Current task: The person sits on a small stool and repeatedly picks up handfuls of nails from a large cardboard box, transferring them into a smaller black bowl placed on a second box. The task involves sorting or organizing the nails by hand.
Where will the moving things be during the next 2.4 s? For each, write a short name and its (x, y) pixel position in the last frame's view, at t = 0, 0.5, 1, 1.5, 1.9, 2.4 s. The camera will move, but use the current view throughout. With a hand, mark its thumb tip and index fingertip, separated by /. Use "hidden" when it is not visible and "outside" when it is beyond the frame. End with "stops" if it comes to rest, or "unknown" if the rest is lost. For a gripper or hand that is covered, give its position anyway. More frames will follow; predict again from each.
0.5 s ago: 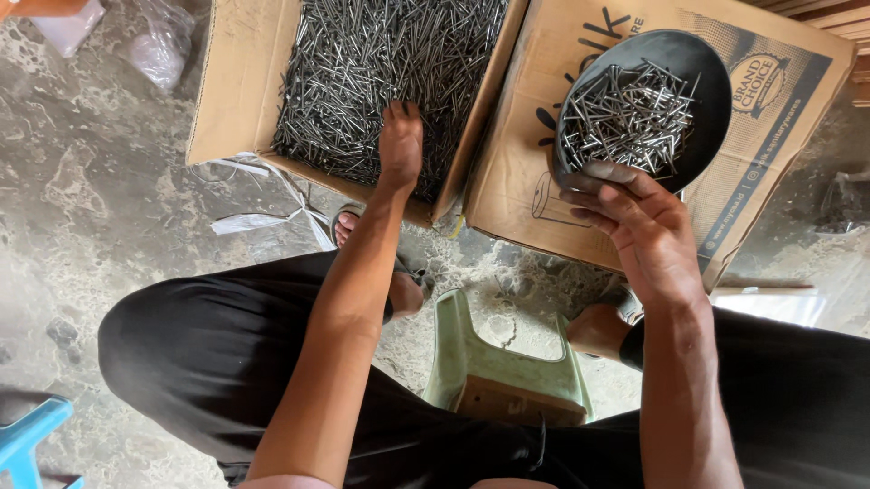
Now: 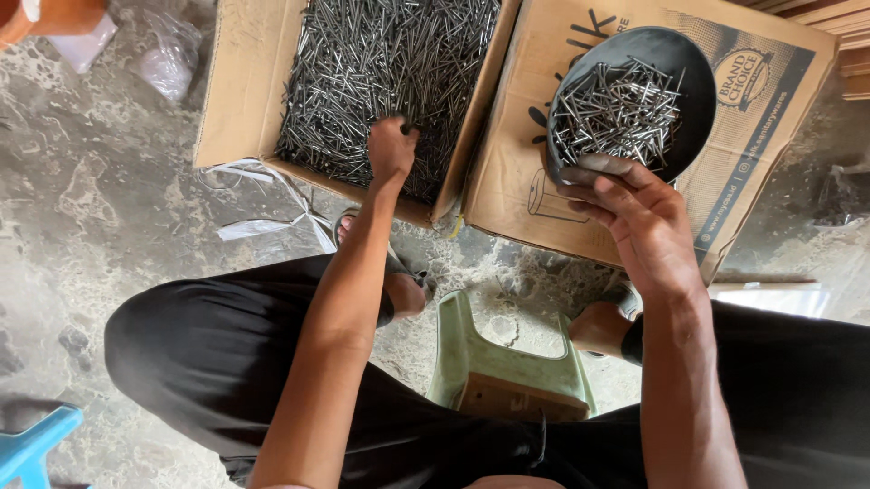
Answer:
handful of metal nails: hidden hidden (413, 143) (397, 141) (562, 162) (623, 180)
left hand: (419, 134)/(414, 133) (421, 161)/(414, 158) (426, 155)/(420, 150) (408, 141)/(412, 144) (544, 188)/(547, 178) (528, 133)/(521, 107)
right hand: (598, 182)/(584, 158) (589, 180)/(575, 159) (587, 178)/(573, 157) (570, 188)/(560, 168) (581, 167)/(553, 159) (677, 163)/(629, 146)

